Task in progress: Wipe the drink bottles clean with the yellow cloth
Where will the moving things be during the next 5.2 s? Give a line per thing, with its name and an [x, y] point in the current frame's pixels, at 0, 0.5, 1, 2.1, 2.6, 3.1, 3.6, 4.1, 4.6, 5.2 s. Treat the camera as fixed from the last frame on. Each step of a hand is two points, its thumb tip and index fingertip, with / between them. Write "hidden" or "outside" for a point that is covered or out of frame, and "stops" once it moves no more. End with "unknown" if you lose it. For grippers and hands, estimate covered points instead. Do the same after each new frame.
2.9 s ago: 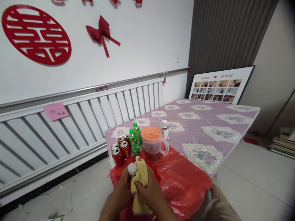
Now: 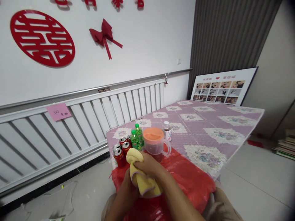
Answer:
yellow cloth: [142, 176] [152, 189] [153, 193] [145, 187] [148, 181] [146, 186] [143, 191] [146, 190] [146, 192] [147, 194]
white-capped bottle of dark tea: hidden [137, 180] [137, 179] [133, 174] stops
left hand: [142, 185]/[137, 164] [142, 184]/[136, 167] [139, 182]/[137, 168] [138, 178]/[136, 164] stops
right hand: [136, 164]/[131, 156] [139, 172]/[140, 175] [143, 178]/[142, 174] [149, 187]/[140, 166] [143, 167]/[134, 161] unknown

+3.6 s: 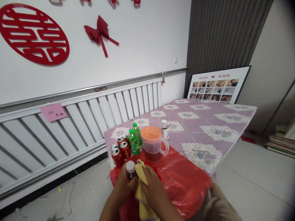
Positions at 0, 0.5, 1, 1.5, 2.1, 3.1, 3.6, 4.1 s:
yellow cloth: [142, 190] [144, 189] [145, 192] [146, 194] [146, 198] [150, 192] [144, 183] [146, 192]
left hand: [137, 176]/[134, 163] [136, 176]/[134, 163] [135, 177]/[133, 163] [135, 177]/[134, 164] [134, 175]/[129, 160] [131, 178]/[133, 162] stops
right hand: [144, 183]/[138, 164] [143, 175]/[135, 159] unknown

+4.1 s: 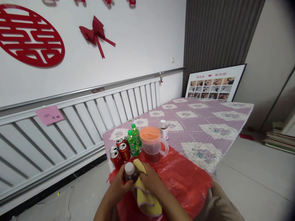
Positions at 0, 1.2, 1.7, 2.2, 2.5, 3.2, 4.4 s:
yellow cloth: [146, 195] [149, 196] [145, 189] [147, 196] [147, 200] [149, 196] [140, 192]
right hand: [141, 173]/[134, 164] [142, 176]/[134, 173] [140, 169]/[133, 164] unknown

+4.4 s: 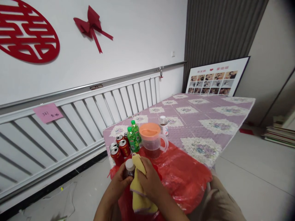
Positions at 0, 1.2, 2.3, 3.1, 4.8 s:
yellow cloth: [140, 187] [145, 198] hidden [149, 189] hidden
right hand: [139, 170]/[135, 156] [145, 176]/[140, 170] unknown

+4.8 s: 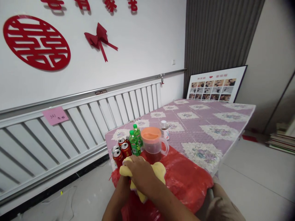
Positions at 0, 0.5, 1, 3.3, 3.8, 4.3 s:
yellow cloth: hidden [144, 178] [147, 192] [154, 194] [135, 191] [118, 188]

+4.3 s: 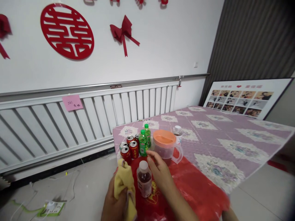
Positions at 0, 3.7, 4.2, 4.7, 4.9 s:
yellow cloth: [125, 185] hidden hidden [134, 176] [134, 176]
right hand: [148, 156]/[145, 151] [138, 155]/[138, 162] stops

